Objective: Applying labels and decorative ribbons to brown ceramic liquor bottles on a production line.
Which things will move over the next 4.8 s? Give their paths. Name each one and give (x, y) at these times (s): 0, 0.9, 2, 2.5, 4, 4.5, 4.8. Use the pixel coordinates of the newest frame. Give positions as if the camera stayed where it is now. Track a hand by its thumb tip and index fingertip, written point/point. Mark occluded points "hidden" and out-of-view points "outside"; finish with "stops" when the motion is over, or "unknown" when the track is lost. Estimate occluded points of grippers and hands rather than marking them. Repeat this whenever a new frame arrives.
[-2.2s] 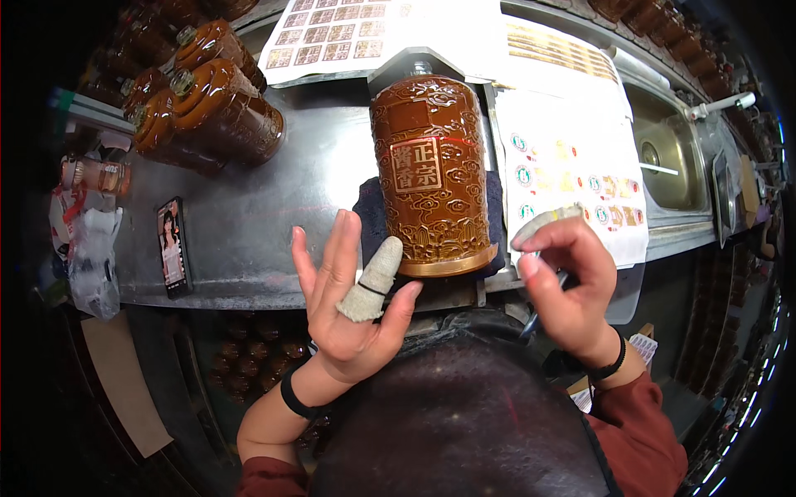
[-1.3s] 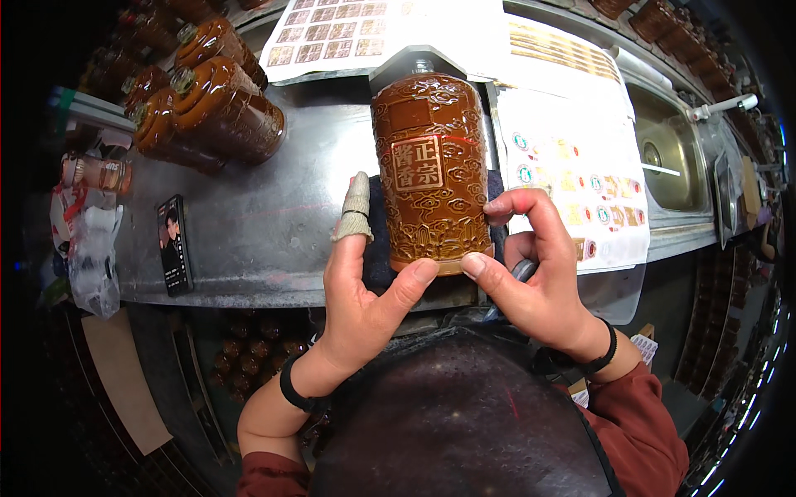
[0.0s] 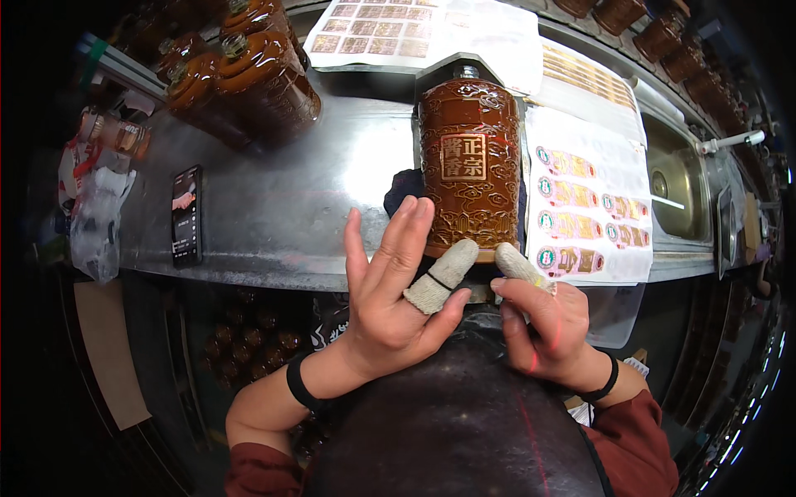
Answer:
small blue squeegee: hidden hidden (518, 276) hidden hidden (530, 288) (535, 294)
left hand: (454, 290)/(463, 243) (489, 253)/(508, 210) (432, 285)/(429, 247) (452, 285)/(454, 250) (462, 248)/(418, 172) (463, 250)/(420, 165) (477, 251)/(423, 163)
right hand: (508, 305)/(495, 278) (535, 256)/(534, 240) (471, 255)/(508, 218) (494, 249)/(520, 219) (515, 230)/(519, 242) (489, 255)/(515, 240) (501, 253)/(517, 239)

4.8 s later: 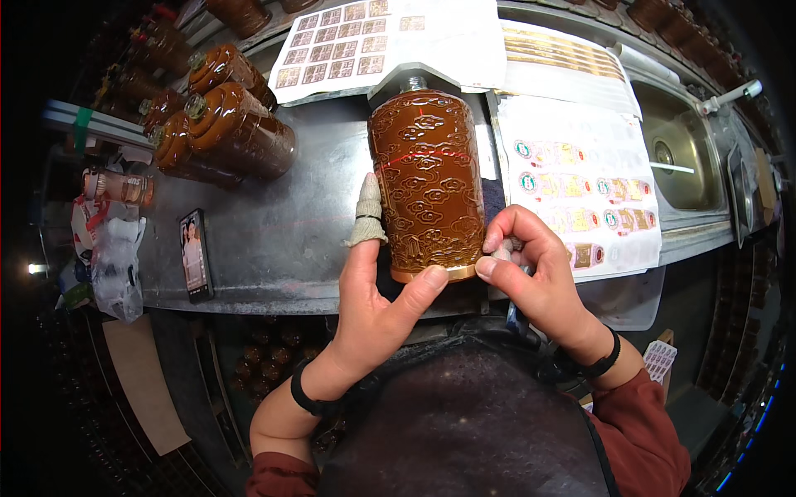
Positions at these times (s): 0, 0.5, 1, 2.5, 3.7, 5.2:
left hand: (444, 269)/(387, 185) (437, 284)/(403, 209) (439, 283)/(387, 194) (439, 272)/(377, 183) (441, 273)/(381, 185) (441, 273)/(386, 196)
right hand: (475, 266)/(493, 249) (466, 269)/(491, 254) (470, 279)/(483, 272) (466, 275)/(488, 253) stops

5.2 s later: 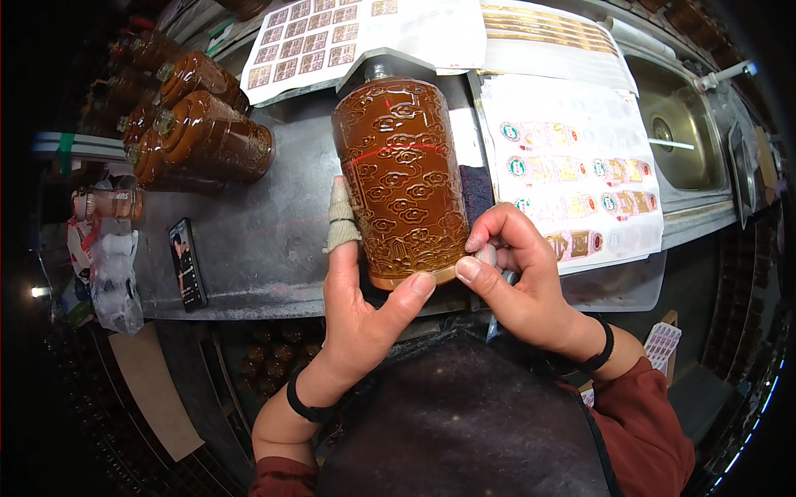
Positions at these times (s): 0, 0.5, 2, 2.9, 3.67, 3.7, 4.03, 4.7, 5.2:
small blue squeegee: (501, 298) (488, 288) (526, 289) hidden hidden hidden hidden hidden hidden
left hand: (423, 274)/(363, 193) (424, 285)/(357, 193) (405, 303)/(399, 262) (415, 297)/(414, 254) (393, 301)/(382, 266) (394, 301)/(382, 267) (392, 297)/(386, 259) (420, 283)/(404, 230) (388, 275)/(366, 231)
right hand: (457, 265)/(471, 247) (472, 271)/(482, 221) (516, 244)/(517, 236) (473, 320)/(447, 308) (453, 321)/(428, 306) (456, 320)/(431, 305) (487, 312)/(468, 294) (483, 313)/(465, 291) (446, 312)/(413, 302)

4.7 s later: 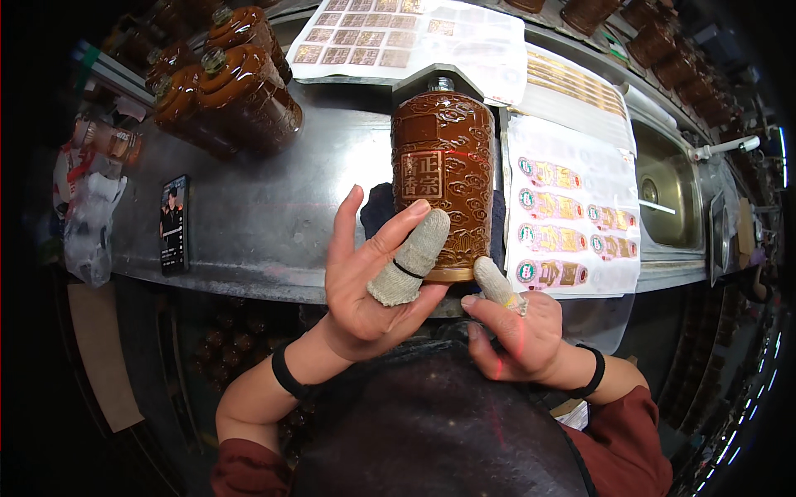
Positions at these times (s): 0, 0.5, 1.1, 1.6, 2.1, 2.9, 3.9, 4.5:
left hand: (435, 282)/(443, 226) (401, 272)/(403, 222) (434, 275)/(451, 225) (426, 274)/(437, 217) (441, 271)/(455, 218) (446, 268)/(472, 217) (409, 263)/(423, 204) (400, 268)/(408, 201)
right hand: (482, 322)/(474, 297) (451, 316)/(426, 299) (476, 319)/(465, 299) (478, 310)/(463, 295) (470, 317)/(454, 298) (467, 319)/(454, 302) (466, 326)/(451, 309) (478, 323)/(471, 302)

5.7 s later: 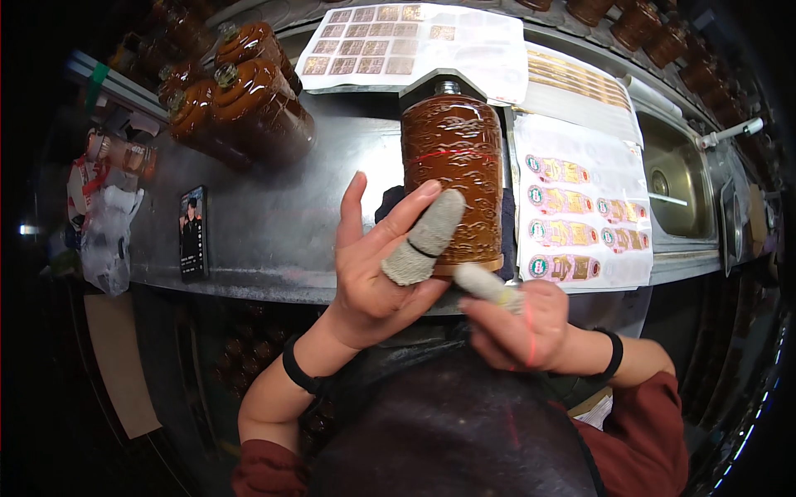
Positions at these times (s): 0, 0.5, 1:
left hand: (441, 266)/(452, 205) (472, 257)/(491, 213) (444, 260)/(462, 211)

